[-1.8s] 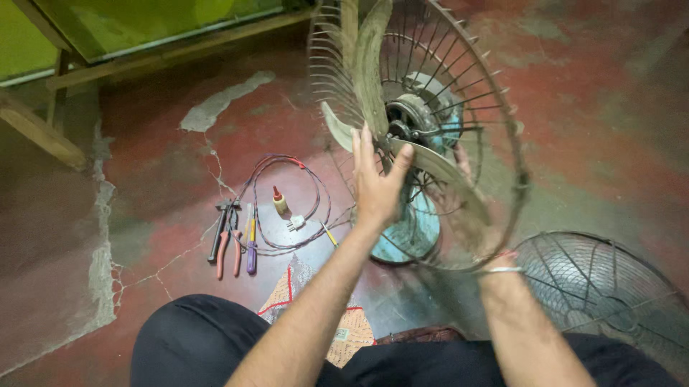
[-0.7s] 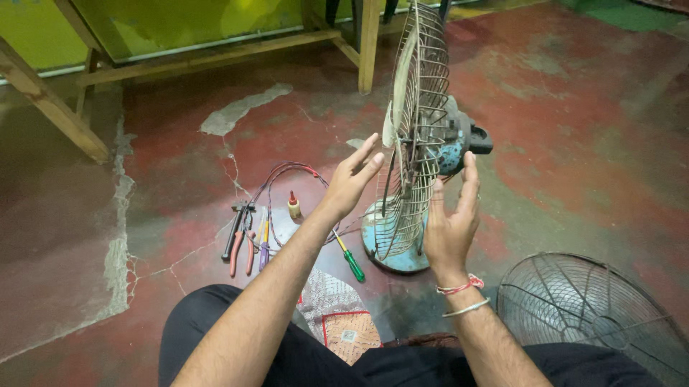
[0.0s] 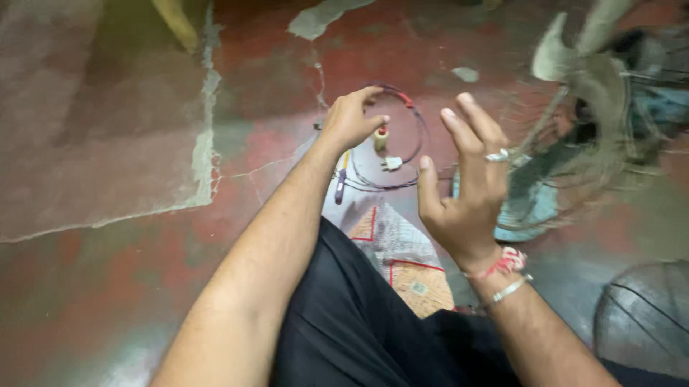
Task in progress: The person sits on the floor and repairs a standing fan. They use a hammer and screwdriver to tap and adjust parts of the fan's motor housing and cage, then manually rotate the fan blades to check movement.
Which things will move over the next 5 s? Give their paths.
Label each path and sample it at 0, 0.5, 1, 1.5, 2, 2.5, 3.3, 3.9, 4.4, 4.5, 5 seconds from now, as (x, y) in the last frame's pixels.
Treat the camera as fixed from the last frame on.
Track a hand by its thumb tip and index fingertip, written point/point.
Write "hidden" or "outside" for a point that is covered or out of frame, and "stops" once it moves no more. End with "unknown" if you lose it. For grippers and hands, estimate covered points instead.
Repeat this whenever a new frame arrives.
small metal hammer: (321, 142) (321, 142) (324, 126) (323, 102) (341, 105) (362, 108) (373, 116) (451, 101) outside outside outside
purple-handled screwdriver: (342, 177) (342, 177) (342, 177) (342, 177) (342, 177) (342, 177) (341, 135) (367, 18) outside outside hidden
left hand: (384, 122)/(378, 90) (314, 145)/(309, 142) (324, 152)/(312, 149) (314, 118)/(312, 119) (348, 113)/(336, 117) (325, 149)/(323, 146) (335, 155)/(328, 150) outside unknown
right hand: (429, 158)/(445, 116) (332, 166)/(333, 159) (326, 154)/(327, 150) (338, 124)/(332, 129) (337, 96)/(334, 105) (371, 107)/(357, 115) (372, 124)/(362, 126) (431, 126)/(419, 112) outside outside outside

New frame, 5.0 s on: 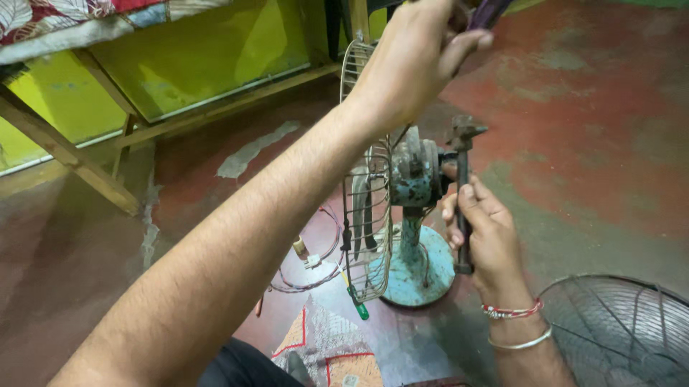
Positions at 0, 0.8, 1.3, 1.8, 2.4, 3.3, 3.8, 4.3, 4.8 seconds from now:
small metal hammer: (463, 181) (492, 137) (496, 136) (501, 134) (499, 130) (486, 132) (472, 137) stops
purple-handled screwdriver: (479, 22) (398, 118) (398, 116) (406, 126) (404, 124) (399, 125) stops
left hand: (490, 30)/(469, 14) (440, 112)/(439, 68) (435, 115)/(434, 74) (436, 111)/(422, 84) (437, 101)/(418, 86) (437, 100)/(420, 80) (438, 103)/(424, 81) (437, 96)/(422, 82) (435, 95)/(417, 87)
right hand: (468, 186)/(449, 170) (483, 154)/(480, 139) (485, 163)/(484, 149) (487, 165)/(487, 145) (490, 159)/(491, 138) (480, 163)/(478, 141) (467, 169)/(466, 147) stops

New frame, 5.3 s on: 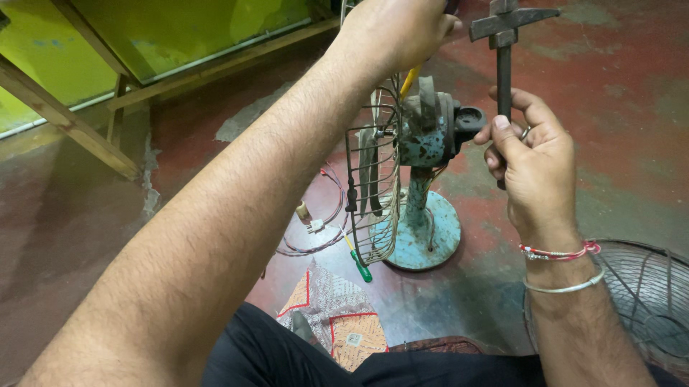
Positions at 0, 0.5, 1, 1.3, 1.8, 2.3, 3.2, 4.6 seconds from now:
small metal hammer: (504, 81) (500, 83) (497, 84) (496, 83) (494, 87) (530, 56) outside (520, 0)
purple-handled screwdriver: (417, 69) (413, 75) (408, 78) (412, 71) (421, 65) (433, 51) (425, 55) (434, 44)
left hand: (459, 27)/(445, 11) (456, 30)/(443, 16) (445, 23)/(446, 4) (453, 37)/(432, 12) (455, 40)/(438, 19) (457, 47)/(436, 14) (447, 60)/(427, 34) (449, 61)/(433, 28)
right hand: (496, 117)/(494, 94) (492, 119)/(490, 95) (488, 121)/(486, 97) (489, 120)/(487, 97) (487, 123)/(484, 102) (527, 92)/(510, 75) (548, 29)/outside (538, 39)/outside

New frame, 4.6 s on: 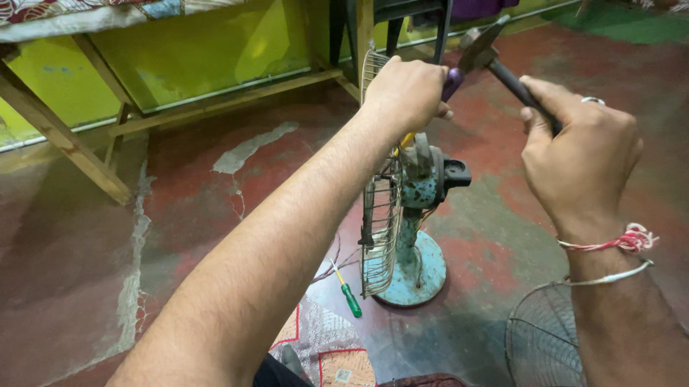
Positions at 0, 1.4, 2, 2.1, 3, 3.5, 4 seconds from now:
small metal hammer: (511, 84) (507, 84) (522, 74) (518, 88) (509, 79) (495, 76) (502, 73)
purple-handled screwdriver: (436, 105) (432, 115) (442, 104) (443, 103) (450, 96) stops
right hand: (527, 114)/(526, 84) (524, 112)/(524, 80) (536, 110)/(537, 75) (530, 114)/(532, 82) (532, 103)/(529, 74) (522, 100)/(514, 74) (527, 94)/(516, 70)

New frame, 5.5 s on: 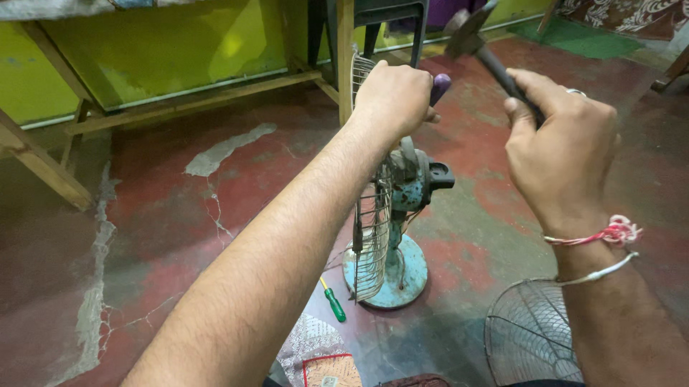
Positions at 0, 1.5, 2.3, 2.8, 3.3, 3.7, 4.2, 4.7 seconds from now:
small metal hammer: (497, 71) (468, 178) (479, 205) (462, 269) (449, 283) (443, 286) (444, 320) (444, 320)
purple-handled screwdriver: (433, 99) (458, 57) (475, 203) (452, 266) (436, 275) (431, 279) (433, 307) (433, 307)
left hand: (436, 125)/(412, 105) (473, 69)/(454, 43) (481, 200)/(465, 180) (438, 290)/(433, 286) (419, 306)/(414, 304) (415, 316)/(404, 310) (351, 297)/(346, 303) (369, 169)/(367, 163)
right hand: (508, 105)/(510, 74) (464, 201)/(461, 190) (454, 229)/(455, 218) (440, 275)/(441, 278) (441, 288)/(446, 299) (439, 297)/(444, 296) (425, 220)/(432, 214) (409, 153)/(406, 133)

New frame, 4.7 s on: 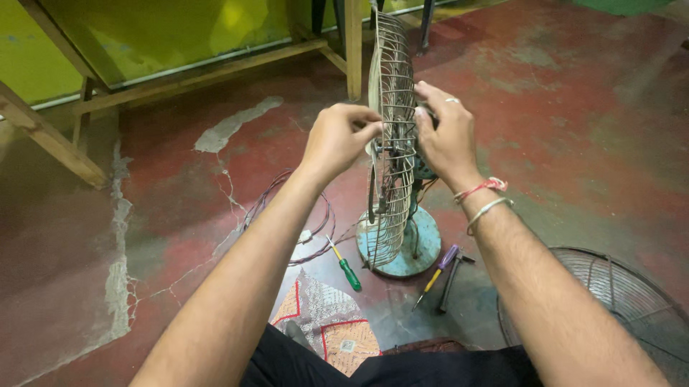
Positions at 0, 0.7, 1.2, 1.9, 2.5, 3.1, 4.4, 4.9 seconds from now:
blue metal fan with rear cage: (403, 156) (407, 157) (406, 156) (404, 159) (405, 159) (400, 152) hidden (382, 160)
coiled power cord with white plug: (296, 220) (296, 220) (296, 220) (296, 220) (296, 220) (296, 220) (282, 204) (279, 205)
left hand: (377, 129)/(375, 123) (384, 119)/(378, 122) (387, 131)/(386, 126) (381, 137)/(382, 133) (383, 129)/(382, 130) (375, 141)/(375, 133) (311, 228)/(312, 230) (313, 213)/(310, 213)

